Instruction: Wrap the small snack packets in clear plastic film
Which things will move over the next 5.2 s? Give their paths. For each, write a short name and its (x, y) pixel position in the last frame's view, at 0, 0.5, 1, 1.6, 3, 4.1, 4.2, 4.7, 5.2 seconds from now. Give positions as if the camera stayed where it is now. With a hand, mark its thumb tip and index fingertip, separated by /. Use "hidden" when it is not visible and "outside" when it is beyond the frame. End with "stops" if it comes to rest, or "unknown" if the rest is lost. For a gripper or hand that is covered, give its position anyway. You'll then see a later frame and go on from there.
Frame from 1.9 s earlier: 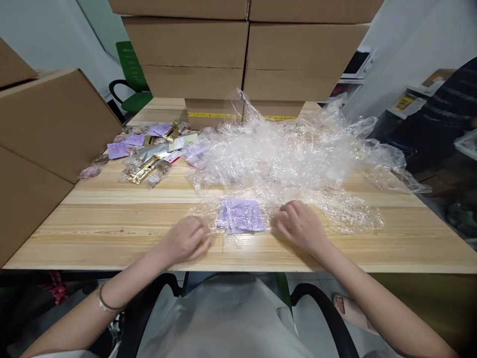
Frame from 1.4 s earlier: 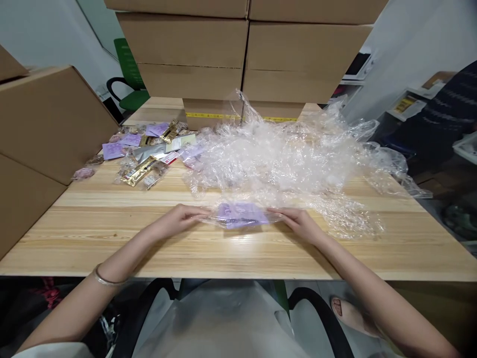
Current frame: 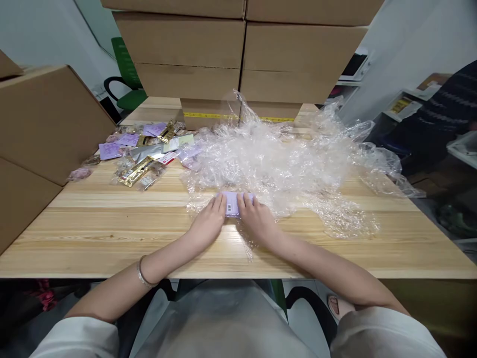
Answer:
purple snack packet: (236, 204) (238, 192) (210, 189) (219, 191) (297, 128) stops
clear plastic film sheet: (236, 204) (238, 192) (214, 189) (219, 191) (297, 128) stops
left hand: (216, 213)/(225, 196) (227, 208)/(216, 176) (201, 189)/(200, 182) (206, 195)/(202, 191) (228, 194)/(233, 192) (224, 206)/(228, 204) (204, 197)/(207, 197) (192, 176)/(191, 172) (244, 192)/(230, 171)
right hand: (244, 211)/(237, 194) (247, 204)/(230, 186) (262, 186)/(249, 167) (246, 202)/(256, 160) unknown

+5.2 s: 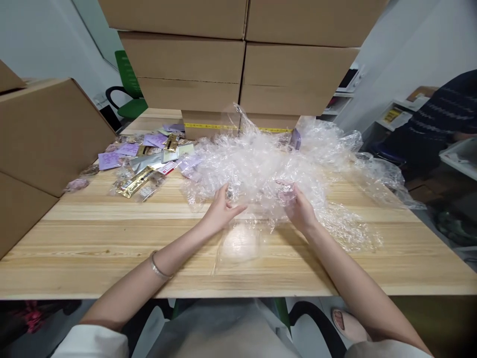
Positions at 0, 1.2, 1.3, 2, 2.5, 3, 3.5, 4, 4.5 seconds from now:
clear plastic film sheet: (253, 211) (227, 238) (227, 239) (224, 249) (233, 260) (234, 256) (260, 255) stops
left hand: (246, 205)/(231, 183) (180, 180)/(171, 186) (185, 184)/(176, 188) (180, 188)/(172, 180) (272, 218)/(253, 215) (280, 214)/(281, 219) (170, 172)/(172, 168) (179, 162)/(181, 152) (163, 149)/(168, 151)
right hand: (291, 183)/(273, 185) (295, 204)/(303, 206) (288, 207)/(289, 200) (285, 229)/(290, 226) (282, 238)/(284, 228) (304, 230)/(311, 202) (295, 211)/(303, 187) (242, 252)/(233, 222) (241, 249)/(233, 220)

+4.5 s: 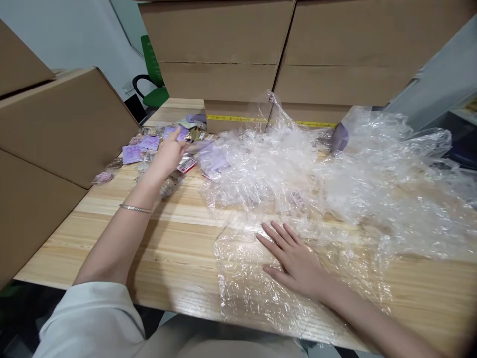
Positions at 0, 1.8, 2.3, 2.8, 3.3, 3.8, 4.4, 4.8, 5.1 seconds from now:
clear plastic film sheet: (287, 278) (287, 278) (287, 278) (291, 266) (290, 255) (274, 262) (276, 264) (269, 260) (260, 262)
green and silver foil packet: (190, 147) (293, 268) (298, 262) (300, 270) (297, 267) (277, 271) (279, 272) (273, 267) (262, 267)
gold and red stick sachet: hidden hidden (327, 302) (312, 297) (313, 300) (285, 287) (287, 286) hidden hidden
left hand: (183, 145)/(187, 146) (223, 205)/(221, 200) (304, 309)/(302, 286) (259, 315)/(263, 307) (236, 245)/(228, 252) (216, 248)/(220, 233) (227, 266)/(249, 257) (215, 255)/(211, 263) (211, 244)/(209, 235)
right hand: (264, 269)/(257, 234) (317, 283)/(297, 267) (339, 346)/(325, 309) (350, 302)/(334, 295) (377, 288)/(355, 285) (347, 275)/(351, 265) (334, 291)/(311, 272) (328, 267)/(327, 281) (316, 261)/(319, 258)

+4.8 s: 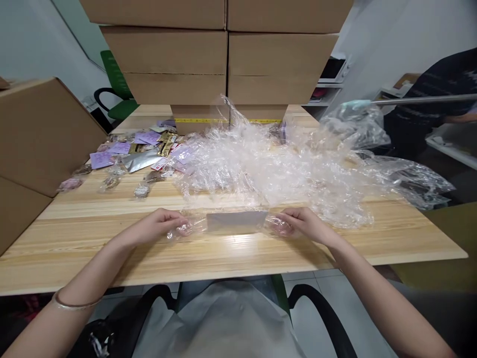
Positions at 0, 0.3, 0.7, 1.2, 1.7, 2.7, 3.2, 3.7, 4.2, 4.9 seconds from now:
clear plastic film sheet: (236, 222) (231, 229) (225, 226) (221, 220) (214, 217) (234, 217) (306, 170) (299, 139) (293, 114) hidden
green and silver foil packet: (236, 222) (231, 229) (225, 227) (221, 219) (214, 217) (234, 217) (306, 170) (299, 139) (293, 114) hidden
left hand: (189, 223)/(187, 233) (186, 221)/(185, 216) (205, 249)/(207, 223) (207, 233)/(213, 220) (213, 216)/(214, 210) (231, 213)/(233, 207) (224, 197)/(230, 196) (215, 193)/(225, 194) (226, 200)/(230, 201) (205, 208)/(214, 199)
right hand: (275, 215)/(279, 228) (272, 218)/(275, 216) (232, 247)/(229, 216) (243, 223)/(225, 204) (229, 233)/(233, 192) (243, 219)/(236, 194) (319, 164)/(312, 167) unknown

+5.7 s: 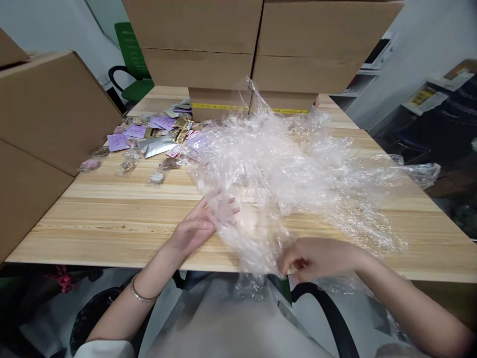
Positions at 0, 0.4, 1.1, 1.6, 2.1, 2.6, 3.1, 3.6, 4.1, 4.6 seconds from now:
clear plastic film sheet: (250, 239) (252, 238) (247, 220) (236, 240) (231, 225) (229, 232) (210, 238) (214, 238) stops
left hand: (215, 225)/(221, 192) (235, 224)/(232, 197) (169, 192)/(161, 188) (218, 220)/(213, 192) (176, 215)/(184, 226) (179, 229)/(190, 204) (185, 221)/(191, 198) (158, 180)/(154, 169) (174, 172)/(169, 164) (171, 176)/(156, 171)
right hand: (297, 284)/(287, 281) (273, 240)/(277, 245) (246, 189)/(236, 178) (251, 177)/(232, 165) (285, 153)/(275, 154) (287, 172)/(279, 156) (245, 203)/(254, 165) (227, 226)/(224, 197) (230, 225)/(226, 197) (233, 216)/(227, 196)

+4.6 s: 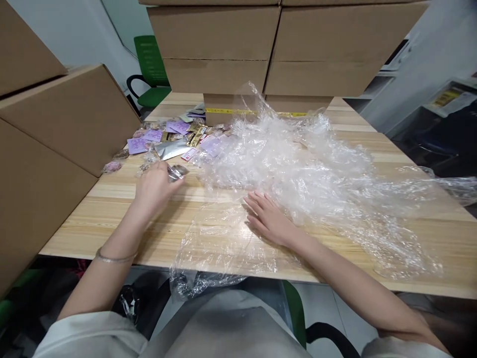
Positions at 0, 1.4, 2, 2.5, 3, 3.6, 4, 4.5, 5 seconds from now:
clear plastic film sheet: (227, 244) (251, 226) (247, 228) (244, 226) (238, 227) (236, 233) (238, 235) (235, 232) (230, 226)
small clear snack packets: (176, 173) (250, 226) (250, 235) (249, 235) (236, 233) (237, 238) (238, 238) (233, 233) (227, 228)
left hand: (188, 177)/(174, 172) (190, 222)/(194, 228) (203, 251)/(217, 240) (185, 219)/(188, 227) (185, 213)/(183, 200) (188, 227)/(192, 229) (198, 243)/(208, 229) (182, 221)/(185, 226) (209, 237)/(212, 217)
right hand: (248, 218)/(242, 198) (322, 230)/(316, 237) (291, 258)/(274, 235) (303, 242)/(290, 237) (294, 224)/(294, 221) (290, 240)/(278, 238) (286, 239)/(281, 228) (285, 233)/(285, 236) (244, 249)/(241, 218)

